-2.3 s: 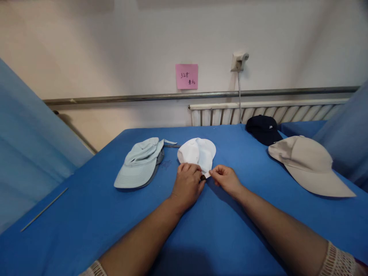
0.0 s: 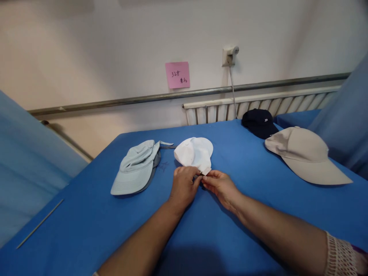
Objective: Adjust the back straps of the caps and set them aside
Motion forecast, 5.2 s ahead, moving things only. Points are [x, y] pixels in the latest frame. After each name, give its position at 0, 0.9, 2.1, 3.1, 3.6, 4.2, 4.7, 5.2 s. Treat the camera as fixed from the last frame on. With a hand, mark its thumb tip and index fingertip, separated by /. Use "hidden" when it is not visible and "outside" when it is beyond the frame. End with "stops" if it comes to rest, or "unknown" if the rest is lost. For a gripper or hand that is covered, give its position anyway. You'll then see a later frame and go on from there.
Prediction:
white cap with black logo: [194, 154] [196, 154] [197, 154] [197, 155] [198, 159] [203, 163] stops
left hand: [200, 177]/[202, 175] [201, 176]/[202, 169] [204, 179]/[203, 175] [202, 177]/[201, 171] [186, 164]/[182, 160] [191, 169]/[187, 160] [184, 165]/[186, 164] [185, 166]/[187, 166]
right hand: [202, 177]/[204, 175] [203, 173]/[204, 174] [206, 170]/[208, 174] [203, 177]/[210, 171] [213, 168]/[212, 167] [215, 165]/[217, 169] [213, 170]/[214, 172] [212, 171]/[210, 172]

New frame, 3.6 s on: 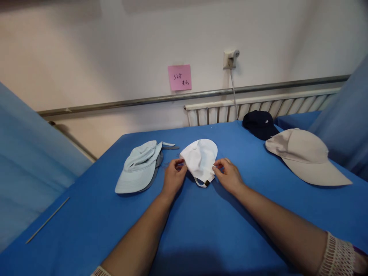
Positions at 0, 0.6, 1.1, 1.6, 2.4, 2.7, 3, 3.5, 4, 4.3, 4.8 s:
white cap with black logo: [200, 159] [203, 163] [202, 165] [202, 165] [201, 167] [200, 168] [197, 179] [196, 180] [196, 180] [196, 180] [195, 183]
left hand: [187, 164]/[184, 160] [193, 169]/[189, 160] [186, 164]/[188, 164] [187, 166]/[189, 166] [182, 164]/[184, 163] [179, 162]/[181, 162] [179, 161]/[180, 161] [179, 162]/[180, 161] [176, 161]/[179, 161] [175, 161]/[178, 160] [170, 162]/[173, 158]
right hand: [214, 168]/[214, 167] [216, 165]/[218, 169] [214, 170]/[215, 171] [213, 171]/[212, 172] [218, 167]/[218, 163] [220, 170]/[219, 170] [215, 175]/[216, 176] [216, 169]/[215, 164] [219, 166]/[217, 167] [227, 158]/[228, 157] [222, 162]/[226, 166]

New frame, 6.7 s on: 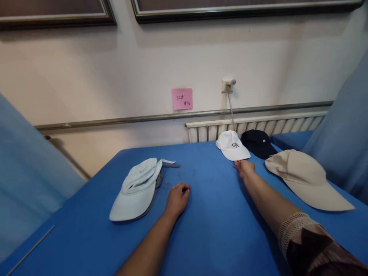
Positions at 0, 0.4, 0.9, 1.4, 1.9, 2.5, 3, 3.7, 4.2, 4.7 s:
light blue cap: [137, 187] [137, 187] [139, 185] [142, 181] [188, 174] [205, 200] [211, 192] [203, 185] [203, 187] [201, 182]
left hand: [187, 190]/[191, 189] [186, 189]/[189, 186] [149, 182]/[146, 175] [142, 175]/[141, 174] [168, 177]/[169, 174] [190, 183]/[193, 179] [205, 192]/[197, 184] [181, 182]/[180, 175] [181, 179]/[181, 175] [215, 217]/[215, 214]
right hand: [238, 156]/[237, 155] [208, 204]/[204, 197] [208, 206]/[203, 204] [206, 205]/[202, 204] [230, 176]/[229, 174] [211, 187]/[211, 194] [221, 178]/[222, 184] [221, 179]/[224, 178] [218, 183]/[218, 184] [213, 192]/[215, 190]

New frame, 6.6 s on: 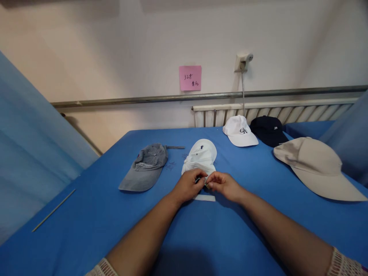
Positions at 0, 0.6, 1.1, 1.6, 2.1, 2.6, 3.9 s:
left hand: [205, 180]/[209, 179] [212, 185]/[212, 178] [213, 184]/[213, 178] [212, 180]/[213, 175] [211, 185]/[210, 176] stops
right hand: [208, 185]/[209, 185] [214, 175]/[214, 175] [214, 176]/[213, 174] [212, 178]/[213, 172] [211, 184]/[211, 178] [212, 182]/[209, 178] [214, 179]/[212, 175]

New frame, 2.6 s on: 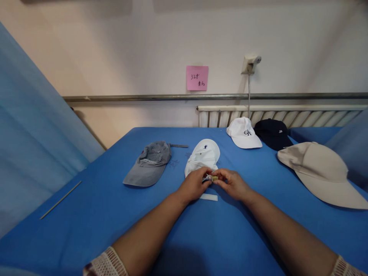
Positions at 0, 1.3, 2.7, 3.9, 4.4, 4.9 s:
left hand: [211, 183]/[214, 174] [211, 183]/[209, 184] [211, 179]/[212, 182] [208, 178]/[211, 178] stops

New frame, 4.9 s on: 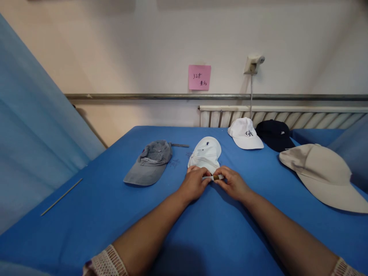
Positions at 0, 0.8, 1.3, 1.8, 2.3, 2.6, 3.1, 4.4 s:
left hand: [210, 179]/[211, 179] [211, 179]/[211, 174] [212, 174]/[209, 175] [213, 178]/[211, 175] [216, 179]/[212, 171] [214, 178]/[212, 177] [212, 179]/[210, 177] [210, 171]/[207, 172]
right hand: [216, 181]/[214, 178] [218, 179]/[214, 172] [217, 170]/[216, 172] [215, 173]/[217, 177] [216, 170]/[218, 176] [218, 168]/[219, 175] [219, 167]/[222, 174] [222, 168]/[223, 166]

